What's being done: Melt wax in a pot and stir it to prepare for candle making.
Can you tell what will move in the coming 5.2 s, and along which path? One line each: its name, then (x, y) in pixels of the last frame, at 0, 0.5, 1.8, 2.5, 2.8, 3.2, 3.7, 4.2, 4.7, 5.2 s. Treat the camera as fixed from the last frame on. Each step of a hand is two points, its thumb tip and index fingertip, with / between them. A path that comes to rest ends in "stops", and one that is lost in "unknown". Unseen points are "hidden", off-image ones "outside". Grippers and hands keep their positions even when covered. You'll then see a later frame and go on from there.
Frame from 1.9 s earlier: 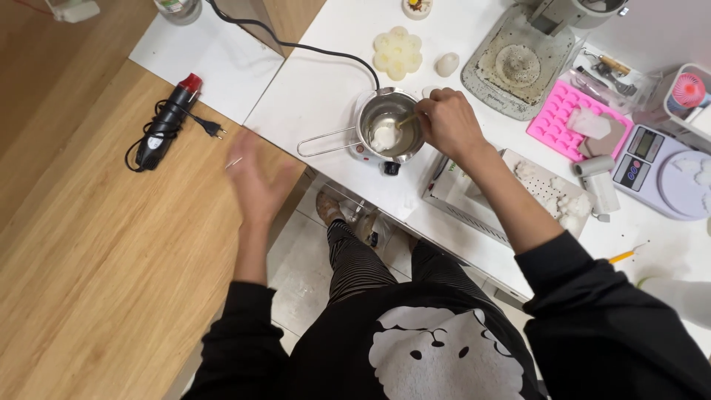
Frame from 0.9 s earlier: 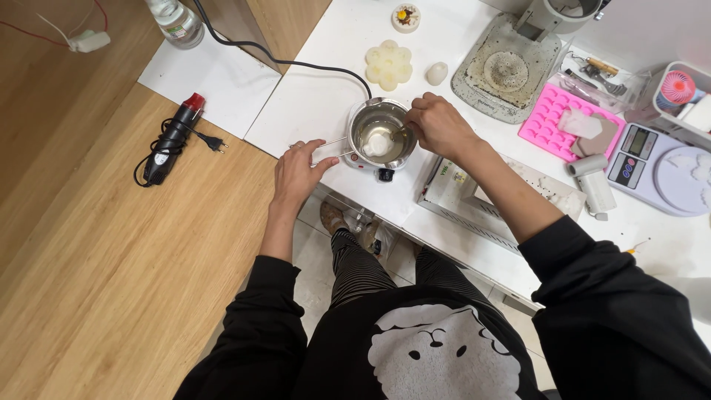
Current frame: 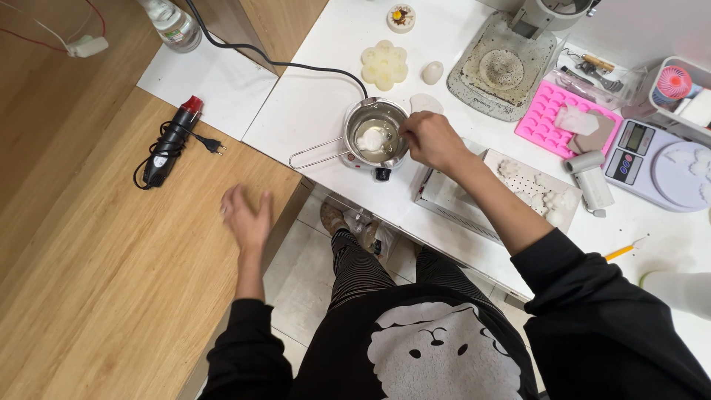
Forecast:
thin metal stirring spoon: (397, 137) (388, 134) (382, 130) (390, 133) (392, 132) (387, 132) (404, 140) (387, 121) (379, 139) (407, 128)
left hand: (268, 192)/(240, 185) (265, 225)/(234, 215) (276, 236)/(237, 216) stops
right hand: (411, 136)/(404, 134) (406, 137)/(397, 132) (401, 138)/(394, 133) (401, 136)/(399, 132) (402, 134)/(401, 129) (403, 138)/(401, 134) (416, 138)/(412, 137) (404, 126)/(397, 122) (397, 140)/(388, 134) (424, 123)/(421, 115)

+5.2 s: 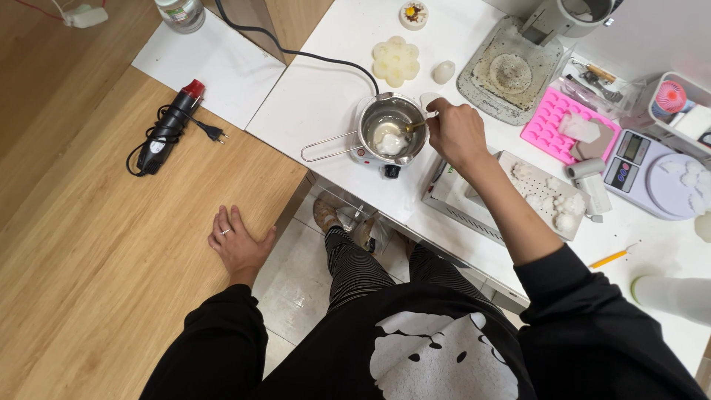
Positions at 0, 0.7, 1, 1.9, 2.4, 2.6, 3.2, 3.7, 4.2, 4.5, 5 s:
thin metal stirring spoon: (418, 124) (426, 131) (418, 129) (415, 129) (412, 119) (409, 128) (404, 125) stops
right hand: (435, 121)/(432, 112) (439, 120)/(435, 121) (437, 120)/(433, 123) (424, 123)/(424, 126) (424, 109)/(420, 112) (423, 116)/(417, 122) (417, 111)/(412, 117) stops

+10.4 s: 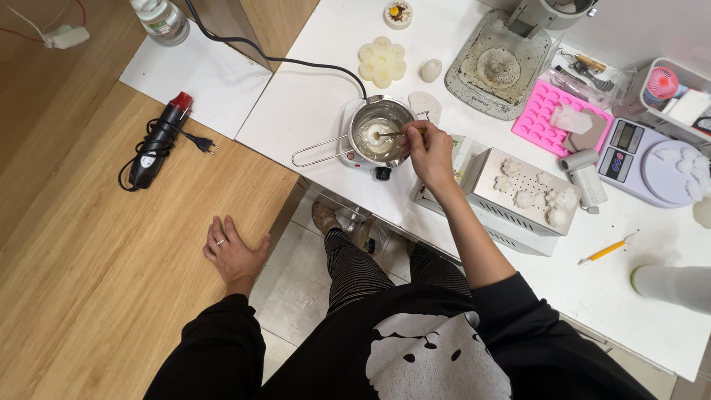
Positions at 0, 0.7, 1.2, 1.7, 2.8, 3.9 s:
right hand: (411, 128)/(405, 130) (420, 121)/(415, 124) (402, 129)/(401, 131) (398, 129)/(397, 131) (418, 122)/(413, 127) (424, 123)/(417, 125)

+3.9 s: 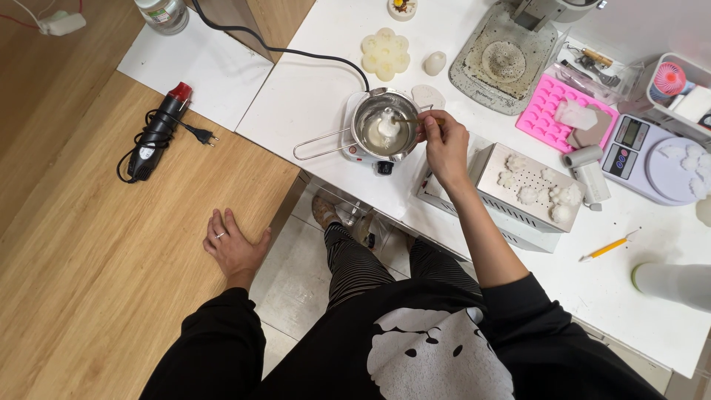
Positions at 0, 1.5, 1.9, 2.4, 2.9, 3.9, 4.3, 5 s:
right hand: (428, 117)/(420, 118) (415, 117)/(413, 123) (432, 109)/(425, 114) (417, 118)/(413, 124) (413, 120)/(411, 123) (414, 122)/(413, 124) (407, 121)/(405, 124) (416, 113)/(413, 117)

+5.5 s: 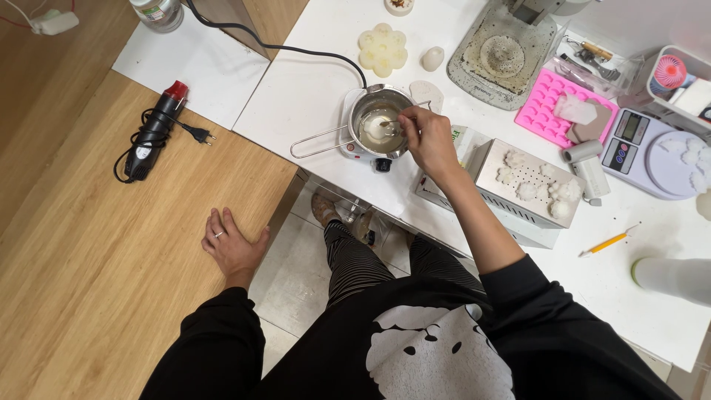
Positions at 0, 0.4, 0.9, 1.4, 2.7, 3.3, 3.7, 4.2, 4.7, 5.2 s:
left hand: (267, 231)/(225, 210) (267, 231)/(226, 209) (267, 230)/(225, 209) (267, 230)/(226, 211) (267, 230)/(227, 209) (318, 152)/(289, 113) (337, 151)/(320, 130) stops
right hand: (402, 117)/(402, 116) (395, 109)/(394, 113) (406, 100)/(404, 107) (421, 88)/(418, 101) (399, 91)/(399, 93) (394, 117)/(388, 113) (397, 108)/(393, 110) (395, 90)/(394, 97) (401, 103)/(398, 103) (406, 106)/(408, 107)

